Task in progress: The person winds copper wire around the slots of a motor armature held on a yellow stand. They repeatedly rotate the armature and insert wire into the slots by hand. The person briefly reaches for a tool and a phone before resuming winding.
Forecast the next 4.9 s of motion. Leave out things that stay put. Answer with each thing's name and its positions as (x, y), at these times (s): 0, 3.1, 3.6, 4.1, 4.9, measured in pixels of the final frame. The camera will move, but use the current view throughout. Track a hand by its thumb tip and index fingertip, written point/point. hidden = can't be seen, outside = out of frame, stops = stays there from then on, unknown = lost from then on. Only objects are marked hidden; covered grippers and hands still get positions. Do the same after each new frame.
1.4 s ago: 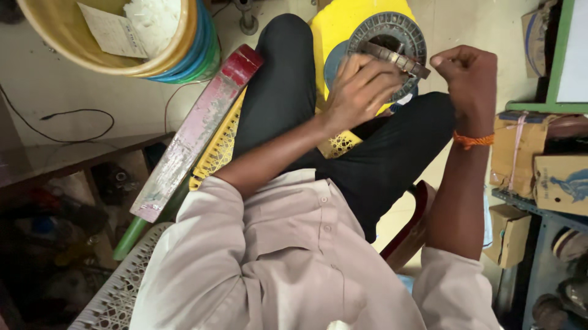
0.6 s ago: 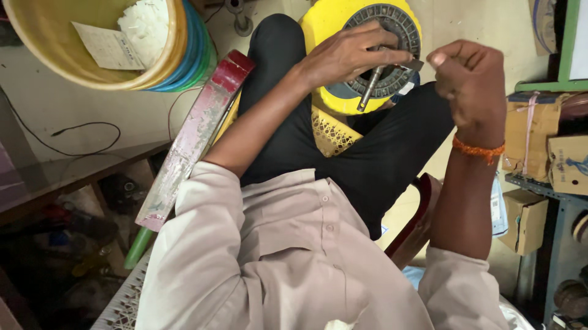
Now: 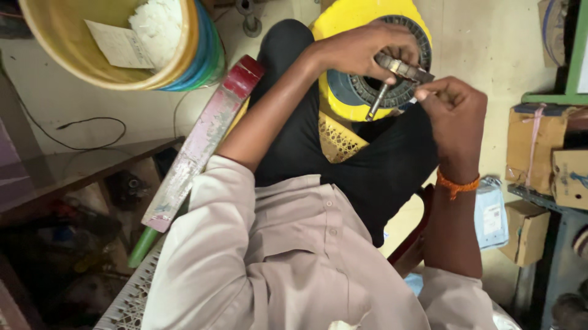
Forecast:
motor armature with steel shaft: (399, 68) (384, 48) stops
left hand: (391, 83)/(411, 61) outside (202, 30)/(204, 11) (122, 31)/(115, 13) (404, 262)/(415, 256)
right hand: (420, 93)/(420, 94) (361, 115)/(361, 104) (370, 95)/(369, 87) (373, 116)/(376, 108) (389, 149)/(391, 142)

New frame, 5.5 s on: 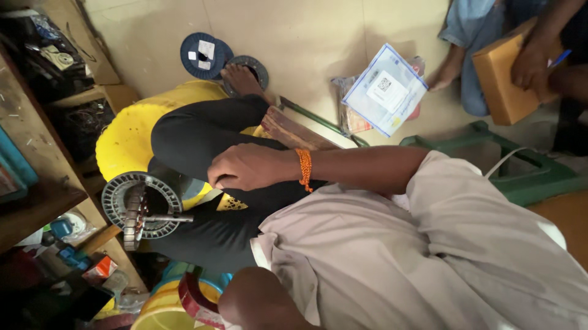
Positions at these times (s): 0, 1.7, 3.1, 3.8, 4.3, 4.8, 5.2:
motor armature with steel shaft: (135, 217) (135, 217) (135, 217) (146, 192) (141, 202) (145, 194) (144, 192)
grey marker pen with blue cap: hidden hidden hidden (139, 183) (151, 170) (162, 176) (160, 177)
left hand: (297, 302)/(299, 290) (189, 295)/(179, 293) (169, 236)/(141, 238) (159, 192)/(135, 193) (158, 194)/(131, 197) (158, 189)/(134, 191) (156, 188)/(133, 189)
right hand: (221, 187)/(220, 186) (403, 29)/(409, 21) (327, 22)/outside (134, 210)/(116, 203) (145, 197)/(142, 194) (148, 200)/(141, 199) (149, 198)/(142, 199)

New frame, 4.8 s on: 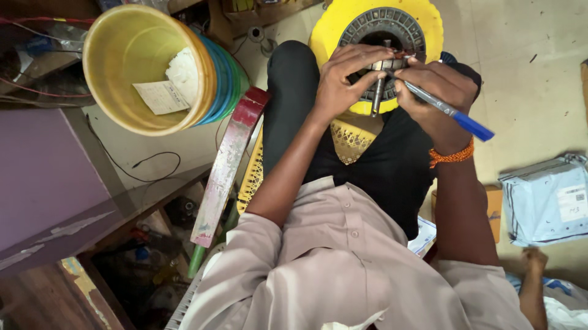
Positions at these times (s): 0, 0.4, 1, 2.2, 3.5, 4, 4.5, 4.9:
black smartphone: hidden hidden hidden hidden hidden outside (230, 13) (236, 50)
left hand: (382, 76)/(389, 53) (382, 74)/(389, 51) (385, 72)/(391, 50) (203, 51)/(196, 40) outside outside (243, 1)/outside (255, 46)/(183, 1)
right hand: (395, 79)/(402, 74) (397, 80)/(403, 75) (400, 78)/(404, 69) (460, 227)/(455, 236) unknown

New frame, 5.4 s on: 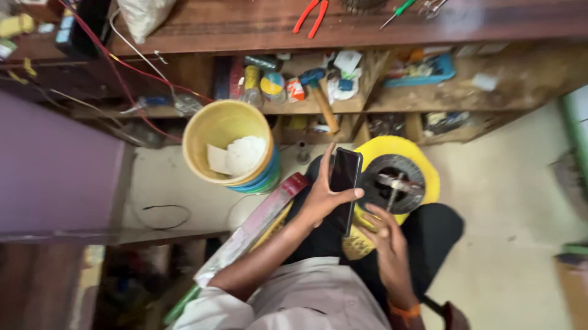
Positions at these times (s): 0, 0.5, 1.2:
black smartphone: (344, 190) (360, 178) (369, 193)
left hand: (362, 192)/(330, 141) (379, 182)/(336, 133) (334, 165)/(384, 174)
right hand: (386, 229)/(376, 212) (383, 203)/(378, 182) (398, 210)/(371, 190)

